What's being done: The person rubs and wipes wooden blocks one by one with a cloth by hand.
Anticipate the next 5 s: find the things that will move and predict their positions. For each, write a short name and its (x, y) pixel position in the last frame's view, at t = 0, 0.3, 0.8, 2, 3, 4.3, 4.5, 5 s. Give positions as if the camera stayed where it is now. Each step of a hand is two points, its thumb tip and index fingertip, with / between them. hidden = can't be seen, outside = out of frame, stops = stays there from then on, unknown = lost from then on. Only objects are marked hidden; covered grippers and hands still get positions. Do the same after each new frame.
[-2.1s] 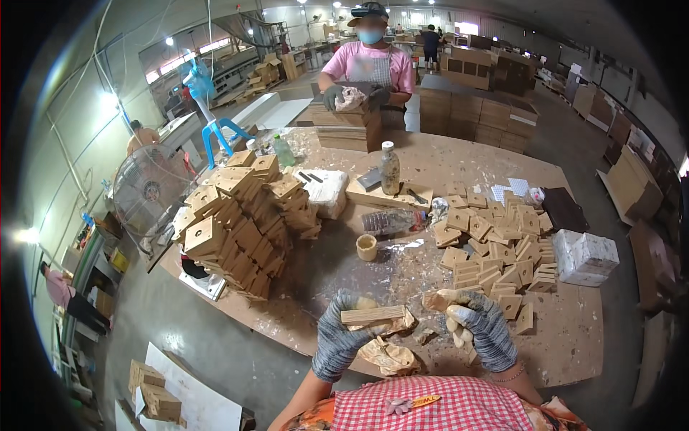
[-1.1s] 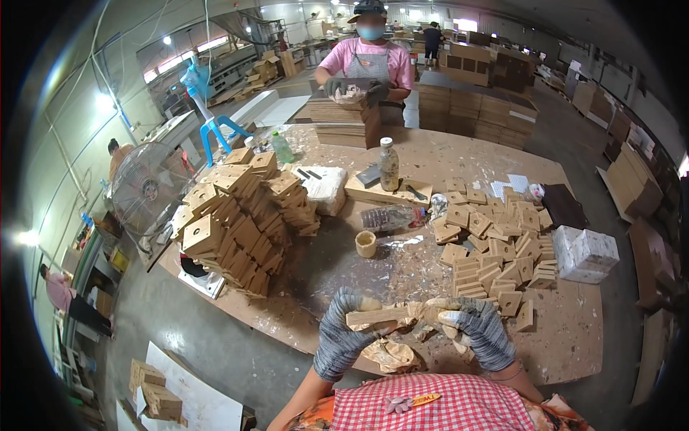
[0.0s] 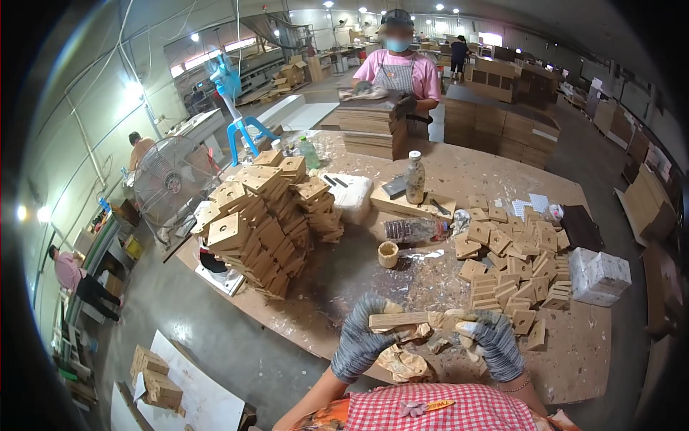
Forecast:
square wooden block with hole: (399, 320) (394, 325) (392, 324) (381, 338) (379, 343) (351, 326) (365, 333) (379, 340)
stained tan cloth: (406, 361) (406, 361) (406, 361) (406, 361) (406, 361) (402, 344) (408, 342) (396, 330)
small putty applicator stick: (439, 320) (437, 321) (448, 303) (426, 274) (387, 254) hidden hidden hidden
left hand: (410, 333)/(392, 312) (404, 337)/(387, 317) (399, 325)/(391, 311) (360, 333)/(373, 336) (361, 335)/(374, 339) (340, 327)/(350, 321) (361, 339)/(360, 327) (379, 350)/(378, 337)
right hand: (467, 323)/(458, 321) (463, 322)/(451, 316) (473, 313)/(460, 307) (435, 281)/(430, 275) (391, 262)/(395, 253) (415, 343)/(417, 339) (423, 328)/(420, 326) (400, 328)/(397, 321)

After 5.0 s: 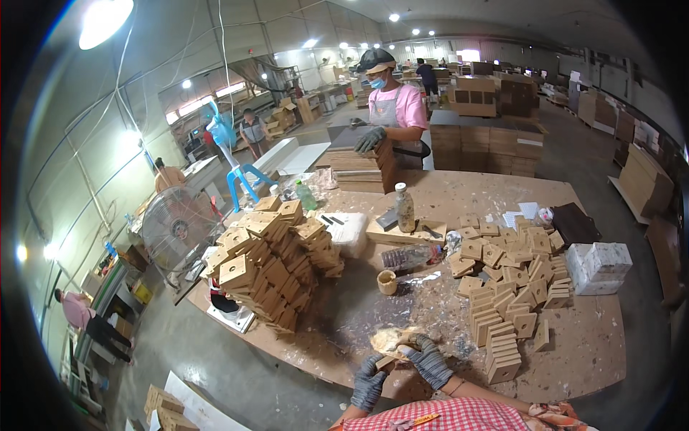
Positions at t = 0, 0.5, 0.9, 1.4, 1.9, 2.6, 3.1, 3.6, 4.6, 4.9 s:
square wooden block with hole: (388, 361) (386, 361) (395, 358) (402, 357) (410, 347) (409, 348) (391, 333) (381, 348) (399, 345) (401, 347)
stained tan cloth: (395, 344) (397, 347) (400, 344) (408, 336) (417, 329) (411, 326) (417, 350) (416, 333) (417, 327) (417, 327)
left hand: (388, 370)/(386, 358) (384, 377)/(382, 359) (386, 376)/(385, 359) (396, 369)/(393, 353) (401, 353)/(400, 343) (397, 349)/(400, 344) (381, 342)/(385, 336) (380, 343)/(395, 340) (366, 345)/(377, 339) (381, 352)/(377, 334)
right hand: (405, 347)/(402, 341) (402, 350)/(399, 345) (410, 351)/(409, 343) (421, 343)/(418, 348) (437, 329)/(430, 329) (422, 324)/(419, 324) (420, 327)/(423, 333) (435, 333)/(445, 324) (419, 353)/(422, 337) (417, 360)/(415, 340)

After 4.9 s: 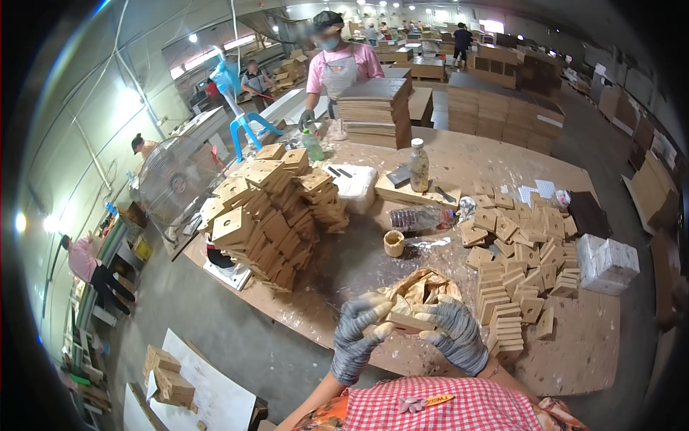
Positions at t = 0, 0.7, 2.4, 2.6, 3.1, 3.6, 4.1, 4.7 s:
square wooden block with hole: (409, 321) (425, 325) (420, 346) (437, 351) (429, 354) (420, 356) (412, 359) (415, 360)
left hand: (388, 325)/(386, 304) (409, 326)/(413, 316) (437, 340)/(448, 336) (446, 340)/(451, 339) (434, 336)/(434, 346) (391, 310)/(401, 309) (401, 337)/(408, 338) (427, 338)/(431, 333)
right hand: (424, 336)/(425, 313) (441, 329)/(445, 318) (570, 335)/(573, 344) (563, 341)/(567, 345) (490, 326)/(507, 311) (491, 330)/(508, 312) (494, 341)/(527, 320) (500, 339)/(535, 313)

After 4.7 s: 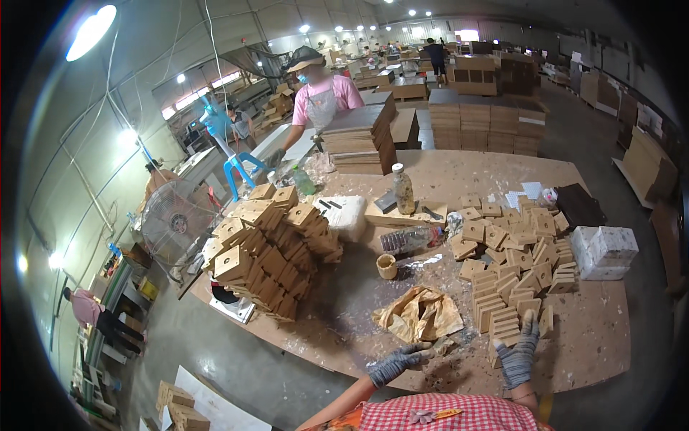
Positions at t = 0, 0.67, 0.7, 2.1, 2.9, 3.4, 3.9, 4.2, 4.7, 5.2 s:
square wooden block with hole: (416, 374) (419, 374) (419, 373) (416, 339) (425, 339) (414, 347) (416, 337) (419, 337) (422, 341) (427, 344)
small worn sandpaper piece: (445, 346) (445, 346) (445, 346) (455, 327) (458, 321) (410, 328) (428, 320) (445, 314) (435, 325) (433, 328)
left hand: (423, 352)/(428, 347) (416, 361)/(418, 360) (416, 360)/(417, 360) (406, 335)/(415, 328) (422, 340)/(424, 331) (416, 339)/(418, 337) (415, 335)/(417, 327) (418, 337)/(420, 330) (423, 342)/(426, 335) (428, 341)/(432, 335)
right hand: (498, 343)/(529, 313) (429, 366)/(427, 360) (428, 364)/(427, 358) (467, 321)/(453, 312) (456, 324)/(453, 308) (415, 342)/(416, 321) (431, 322)/(427, 308) (447, 316)/(442, 303) (436, 332)/(442, 313) (437, 341)/(431, 325)

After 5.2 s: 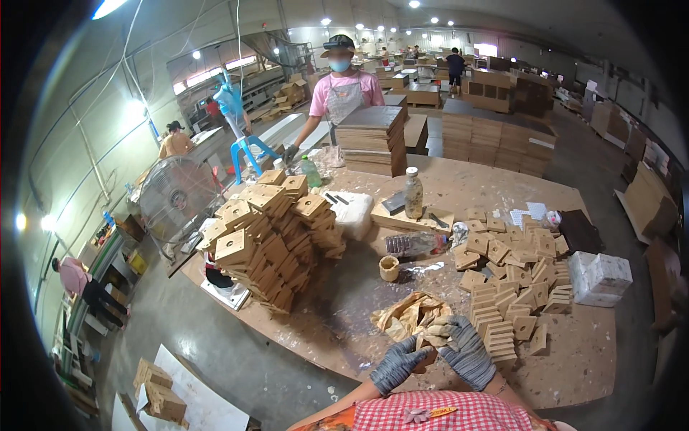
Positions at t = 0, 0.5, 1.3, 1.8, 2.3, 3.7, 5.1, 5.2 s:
square wooden block with hole: (425, 351) (423, 344) (421, 354) (419, 360) (430, 332) (410, 327) (389, 319) (388, 321)
small worn sandpaper piece: (436, 335) (462, 323) (434, 333) (429, 339) (449, 313) (438, 309) (419, 342) (405, 348)
left hand: (428, 348)/(430, 342) (423, 346)/(423, 338) (421, 347)/(424, 342) (418, 353)/(421, 347) (430, 332)/(431, 324) (411, 326)/(409, 318) (379, 323)/(387, 315) (373, 322)/(386, 316)
right hand: (437, 348)/(433, 332) (467, 323)/(464, 311) (435, 350)/(431, 330) (428, 353)/(427, 333) (452, 329)/(455, 308) (440, 320)/(440, 301) (419, 357)/(420, 338) (407, 362)/(404, 344)

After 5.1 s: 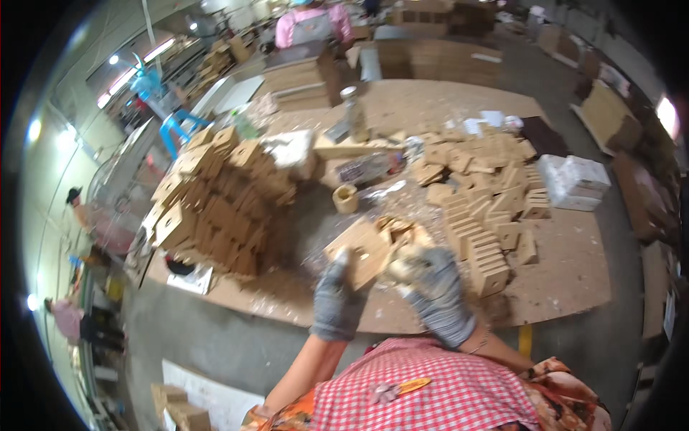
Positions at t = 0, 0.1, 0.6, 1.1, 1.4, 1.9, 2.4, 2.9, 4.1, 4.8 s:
square wooden block with hole: (358, 252) (358, 255) (371, 265) (386, 262) (364, 269) (348, 284) (357, 304) (365, 289) (369, 271) (385, 271)
small worn sandpaper piece: (399, 270) (386, 281) (397, 279) (429, 274) (408, 281) (404, 273) (359, 295) (392, 258) (408, 237) (416, 241)
left hand: (348, 260)/(355, 248) (342, 260)/(354, 249) (357, 264)/(371, 256) (378, 272)/(383, 263) (370, 285)/(368, 271) (350, 295)/(341, 283) (363, 309)/(357, 299) (366, 306)/(357, 292) (363, 276)/(364, 265) (377, 272)/(375, 255)
right hand: (404, 288)/(399, 266) (392, 297)/(383, 277) (404, 301)/(394, 281) (424, 288)/(431, 269) (412, 293)/(413, 277) (408, 287)/(407, 268) (367, 309)/(356, 289) (397, 267)/(397, 251) (413, 244)/(408, 224) (423, 251)/(416, 231)

